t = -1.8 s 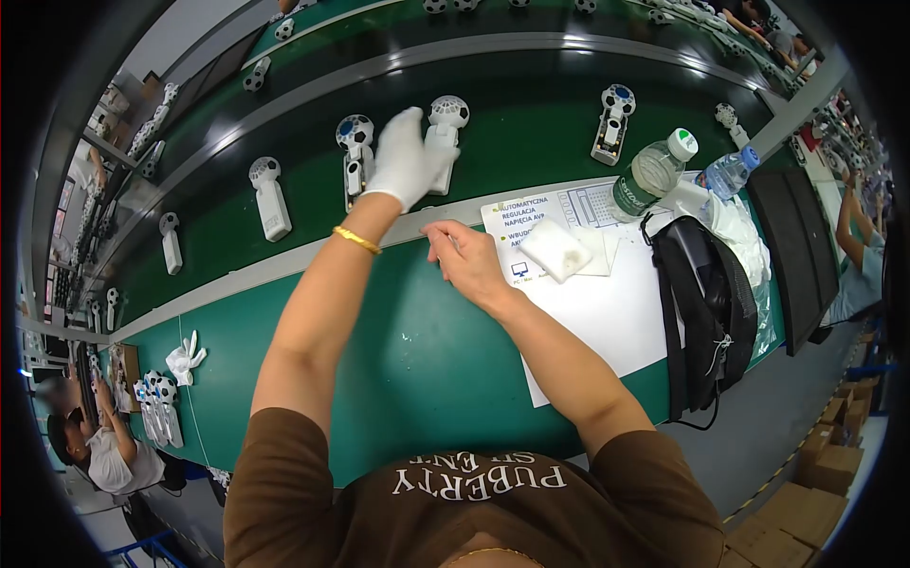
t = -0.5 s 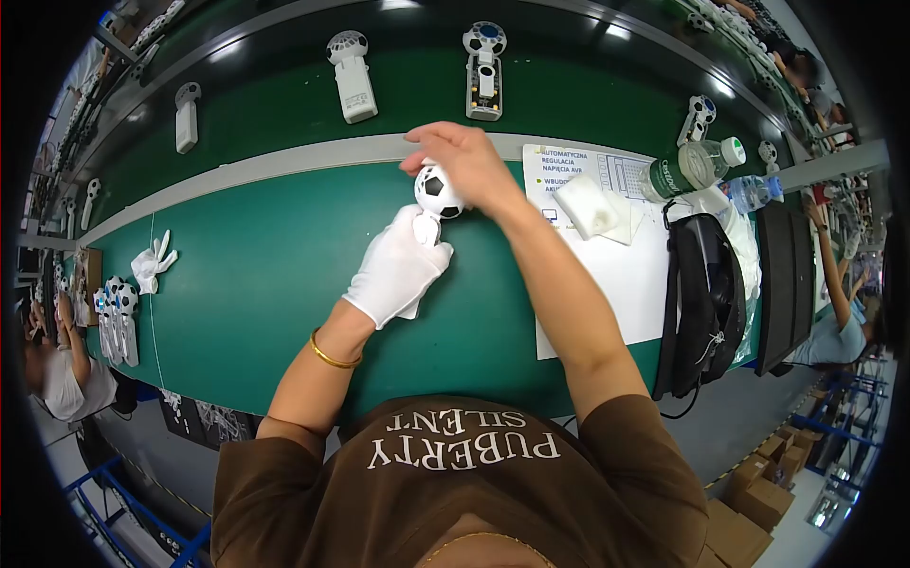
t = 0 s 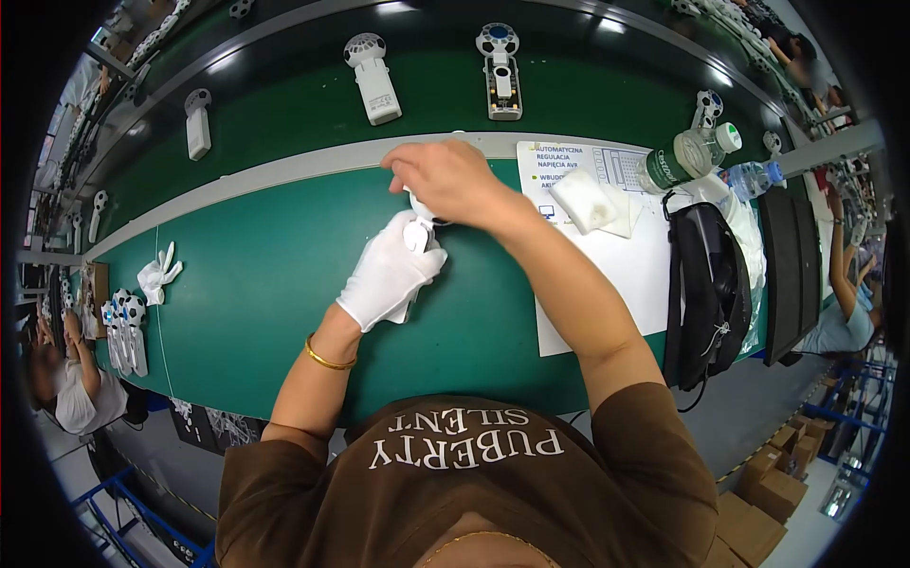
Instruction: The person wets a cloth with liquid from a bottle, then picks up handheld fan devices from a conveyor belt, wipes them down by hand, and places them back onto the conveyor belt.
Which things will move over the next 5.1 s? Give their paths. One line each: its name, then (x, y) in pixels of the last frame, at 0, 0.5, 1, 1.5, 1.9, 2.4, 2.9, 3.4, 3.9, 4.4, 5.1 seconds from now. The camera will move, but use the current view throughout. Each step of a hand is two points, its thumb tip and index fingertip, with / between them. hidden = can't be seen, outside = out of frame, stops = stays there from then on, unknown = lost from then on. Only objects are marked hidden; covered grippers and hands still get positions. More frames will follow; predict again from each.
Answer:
white soccer-ball handheld fan: (417, 241) (417, 247) (417, 242) (396, 176) (358, 56) (568, 52) stops
white soccer-ball handheld fan: (373, 78) (373, 78) (373, 78) (373, 78) (487, 52) (383, 153) (405, 192) (425, 229) (402, 259) (332, 233) (311, 79)
small white wiping cloth: hidden hidden (462, 154) (460, 180) (459, 201) (457, 227) (440, 196) (424, 166) (419, 145) (465, 170) (469, 122)
left hand: (442, 253)/(433, 232) (407, 207)/(455, 231) (415, 205)/(452, 228) (404, 148)/(413, 167) (373, 79)/(350, 48) (433, 150)/(426, 144) (454, 231)/(440, 201) (451, 241)/(451, 226) (404, 189)/(451, 224) (353, 158)/(417, 178) (339, 73)/(336, 76)
right hand: (402, 175)/(392, 172) (438, 135)/(417, 118) (467, 105)/(444, 98) (482, 81)/(475, 74) (488, 109)/(518, 100) (425, 233)/(432, 226) (396, 175)/(386, 165) (400, 151)/(388, 164) (439, 126)/(423, 112) (464, 122)/(451, 122) (449, 106)/(456, 100)

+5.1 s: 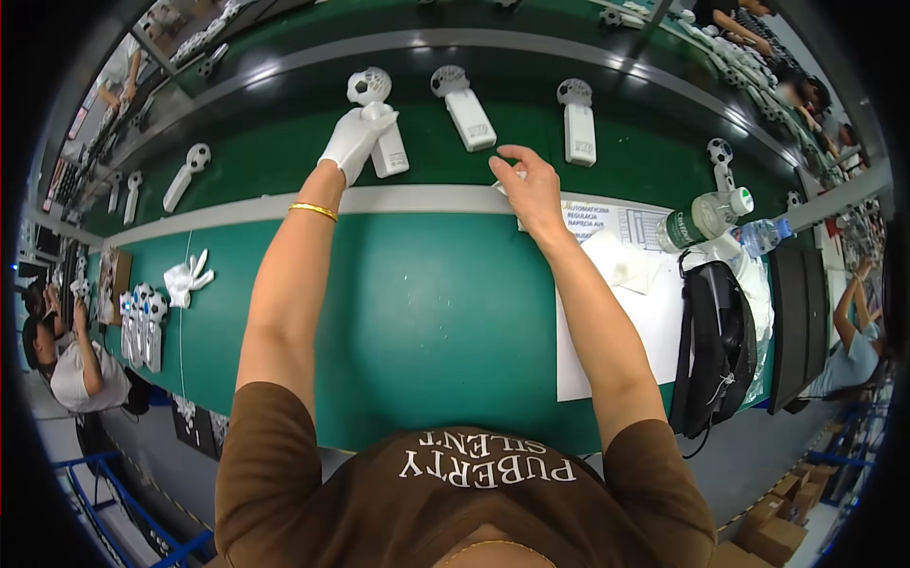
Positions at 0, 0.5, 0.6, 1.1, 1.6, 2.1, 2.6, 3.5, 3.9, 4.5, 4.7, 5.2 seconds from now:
white soccer-ball handheld fan: (380, 124) (400, 120) stops
white soccer-ball handheld fan: (464, 108) (489, 110) (476, 125) (446, 261) (464, 306) (445, 332) (399, 288) (405, 257) (419, 202) (603, 138) stops
white soccer-ball handheld fan: (186, 176) (186, 176) (186, 176) (186, 176) (186, 176) (186, 176) (186, 176) (186, 176) (186, 176) (328, 128) (334, 134) (433, 241)
small white wiping cloth: (512, 179) (513, 176) (509, 210) (522, 241) (466, 230) (490, 230) (519, 230) (554, 493) (561, 489) (607, 431) (613, 436) (622, 450)
left hand: (393, 116)/(388, 118) (431, 153)/(410, 129) (443, 162)/(424, 144) (470, 272)/(454, 255) (476, 314)/(472, 293) (430, 247)/(485, 285) (377, 209)/(439, 236) (354, 193)/(414, 207) (420, 171)/(427, 168) (350, 130)/(335, 95) (344, 146)/(332, 116) (431, 215)/(450, 220)
right hand: (495, 162)/(501, 156) (486, 144)/(502, 151) (482, 166)/(485, 176) (505, 208)/(499, 194) (430, 208)/(418, 216) (462, 190)/(444, 176) (525, 180)/(505, 162) outside (614, 565)/outside (664, 552)/(667, 532) outside/(653, 535) (692, 567)/(680, 560)

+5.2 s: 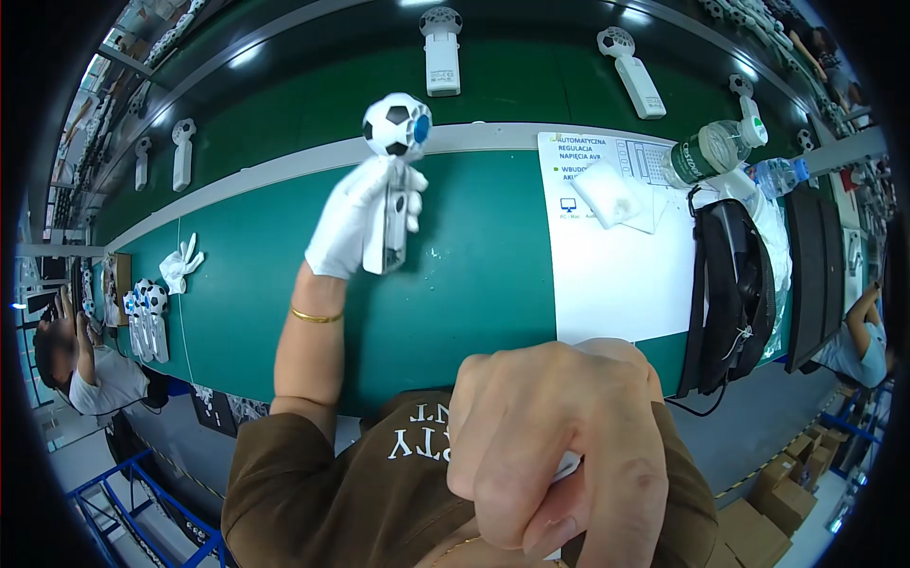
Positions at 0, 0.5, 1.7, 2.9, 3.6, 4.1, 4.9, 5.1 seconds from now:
white soccer-ball handheld fan: (391, 185) (417, 241) (419, 253) (424, 44) stops
white soccer-ball handheld fan: (182, 153) (182, 153) (182, 153) (182, 153) (273, 103) (352, 165) stops
small white wiping cloth: (567, 466) hidden (438, 133) (474, 172) (467, 173) (468, 173) (469, 172) (489, 163)
left hand: (389, 158)/(417, 162) (465, 235)/(456, 208) (406, 195)/(465, 228) (384, 50)/(355, 34) (331, 86)/(333, 92) (414, 140)/(413, 144) (414, 142)/(412, 147) (434, 159)/(417, 151)
right hand: outside (432, 165)/(402, 138) (446, 117)/(422, 109) (470, 133)/(456, 129) (462, 138)/(449, 134) (463, 138)/(450, 135) (463, 135)/(451, 132) (487, 118)/(471, 114)

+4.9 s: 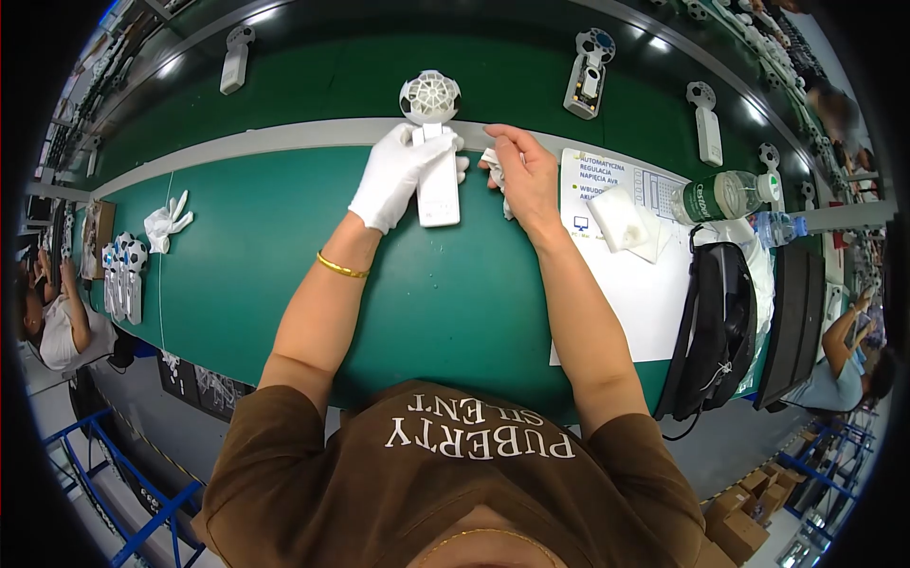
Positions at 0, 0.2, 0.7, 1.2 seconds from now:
white soccer-ball handheld fan: (435, 149) (436, 150) (450, 177) (474, 226)
small white wiping cloth: (496, 175) (518, 170) (506, 142) (489, 104)
left hand: (450, 134)/(444, 139) (468, 157)/(450, 144) (491, 193)/(481, 165) (478, 161)/(505, 190)
right hand: (499, 138)/(485, 132) (526, 126)/(510, 117) (451, 130)/(444, 121) (502, 81)/(480, 63)

